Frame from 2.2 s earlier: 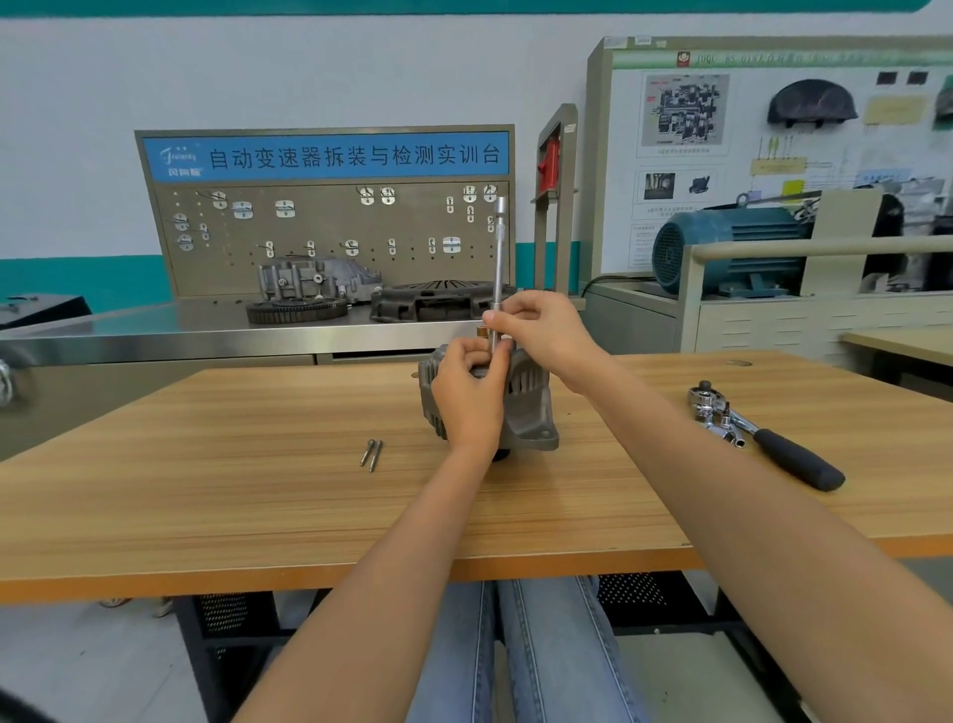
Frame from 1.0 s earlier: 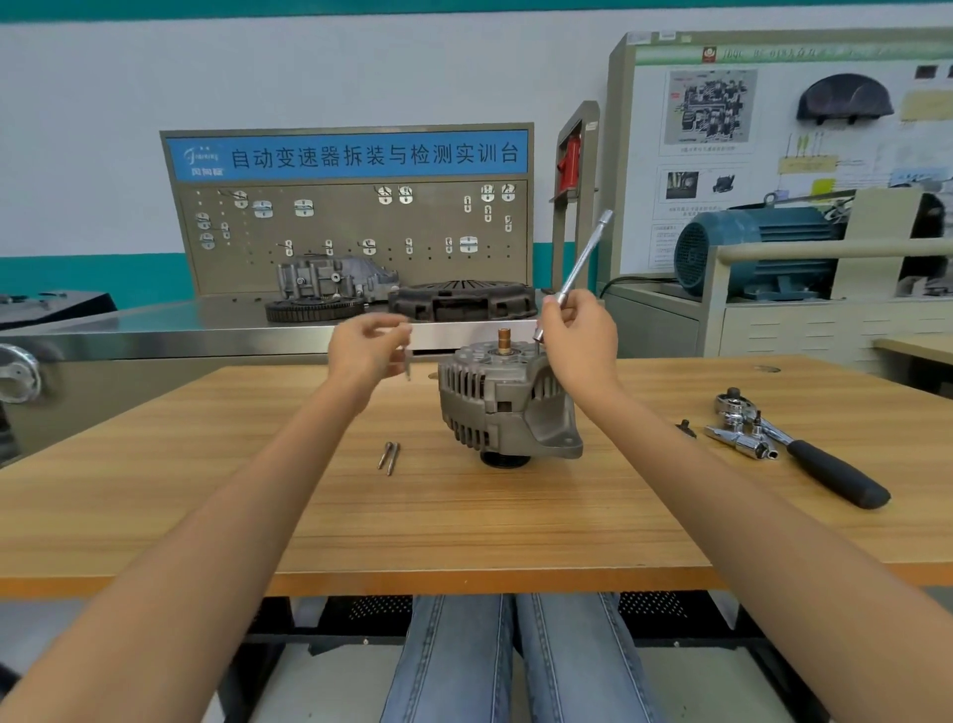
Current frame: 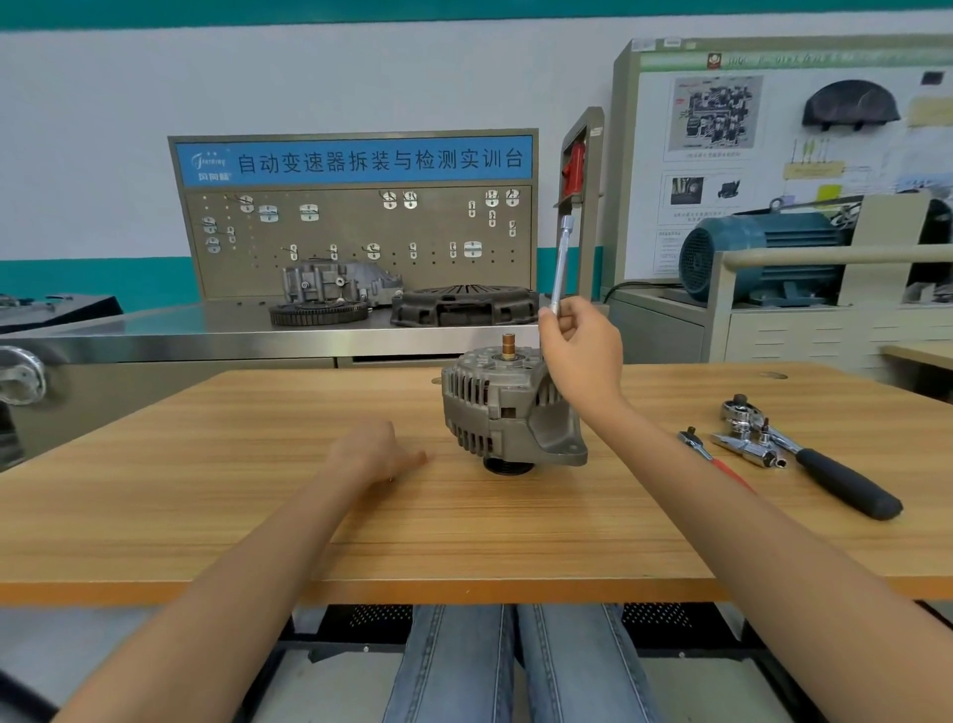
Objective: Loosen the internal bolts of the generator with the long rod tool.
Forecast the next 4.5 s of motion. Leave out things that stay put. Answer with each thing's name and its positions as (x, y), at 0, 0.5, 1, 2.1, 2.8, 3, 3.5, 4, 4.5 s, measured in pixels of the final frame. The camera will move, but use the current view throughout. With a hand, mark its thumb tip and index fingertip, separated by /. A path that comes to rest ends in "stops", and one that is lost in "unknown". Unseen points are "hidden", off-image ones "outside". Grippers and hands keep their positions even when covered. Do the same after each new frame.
long silver socket extension rod: (560, 276) (552, 279) (575, 284) (593, 297) (526, 305) (509, 296) (495, 307) stops
left hand: (426, 446)/(386, 442) (415, 382)/(396, 382) (574, 368)/(517, 348) (492, 336)/(452, 327) (418, 339)/(449, 348) (420, 361)/(441, 360) (492, 268)/(515, 275) (503, 307)/(519, 302) (503, 310)/(512, 303)
right hand: (543, 304)/(543, 324) (547, 298)/(538, 309) (565, 293)/(547, 296) (565, 315)/(549, 319) (512, 335)/(499, 346) (502, 329)/(492, 344) (492, 337)/(483, 357) (478, 350)/(483, 353) (487, 347)/(499, 358)

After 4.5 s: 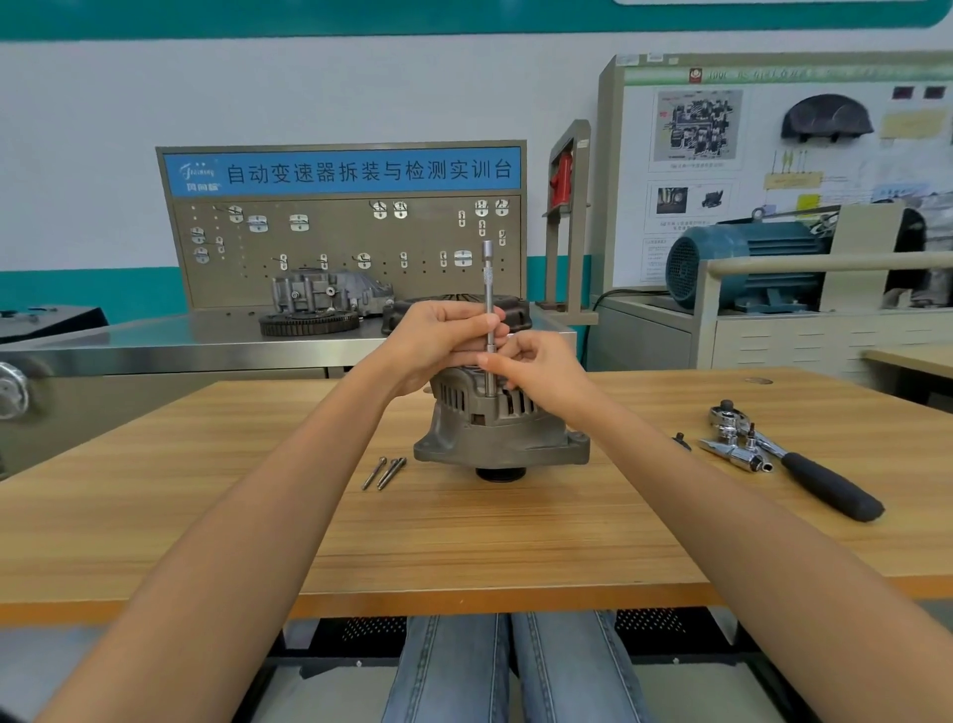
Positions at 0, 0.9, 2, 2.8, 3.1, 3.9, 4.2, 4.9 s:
right hand: (477, 358)/(489, 368) (477, 358)/(479, 369) (478, 356)/(480, 361) (480, 357)/(474, 358) (482, 353)/(476, 351) (481, 352)/(474, 347) (482, 350)/(478, 352) (482, 350)/(473, 341)

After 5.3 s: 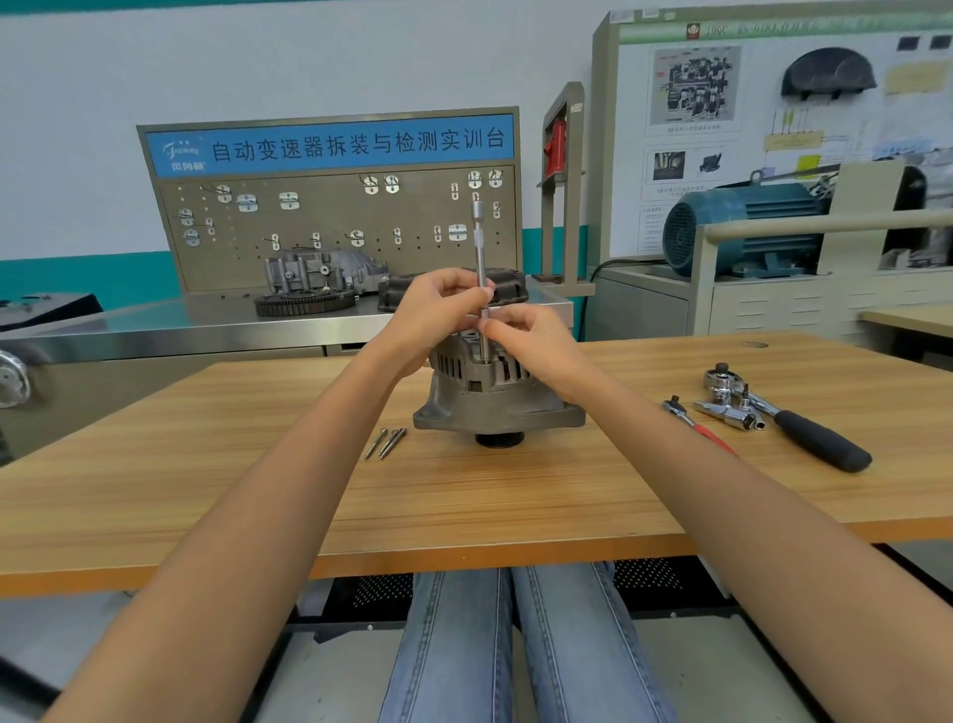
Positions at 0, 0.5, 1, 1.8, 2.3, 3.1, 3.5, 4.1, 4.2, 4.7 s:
right hand: (479, 317)/(469, 313) (471, 326)/(479, 319) (471, 330)/(484, 328) (469, 328)/(479, 324) (469, 328)/(477, 326) (471, 327)/(468, 328) (471, 328)/(468, 331) (465, 318)/(481, 320) (462, 313)/(481, 315) (470, 319)/(487, 333)

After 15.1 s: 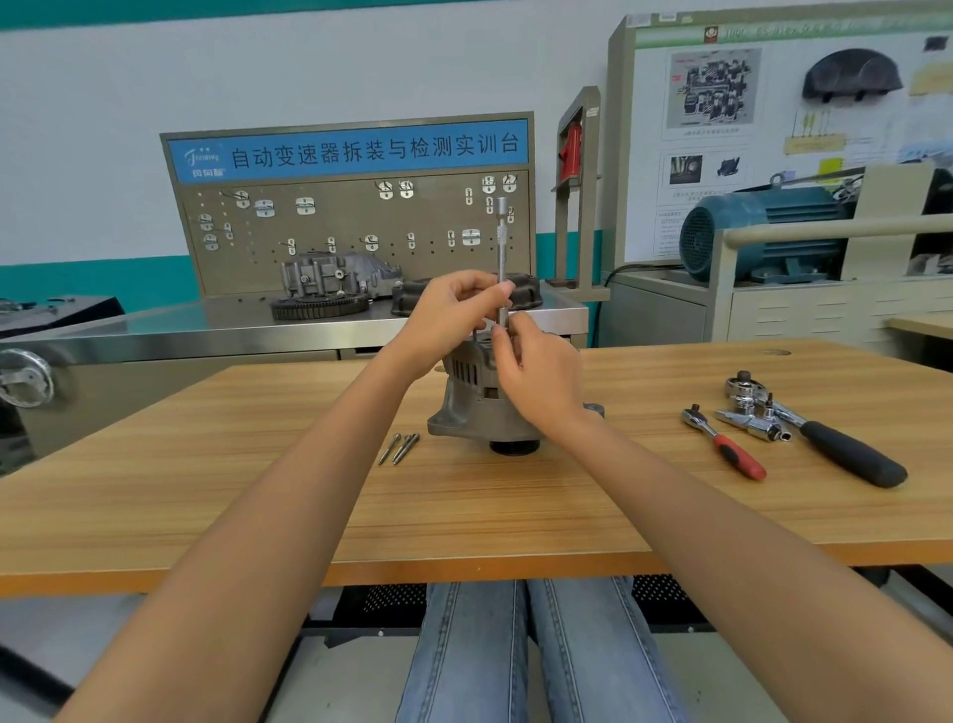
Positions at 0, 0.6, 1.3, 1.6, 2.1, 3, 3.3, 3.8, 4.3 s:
left hand: (507, 284)/(512, 287) (512, 292)/(504, 293) (512, 292)/(504, 295) (503, 285)/(517, 290) (513, 290)/(495, 298) (513, 281)/(515, 296) (515, 289)/(502, 301) (509, 285)/(514, 304) (517, 292)/(489, 307)
right hand: (496, 326)/(501, 343) (493, 325)/(500, 343) (487, 332)/(500, 347) (488, 334)/(498, 349) (481, 316)/(500, 315) (486, 317)/(506, 326) (484, 318)/(505, 333) (487, 314)/(503, 337) (483, 317)/(499, 326)

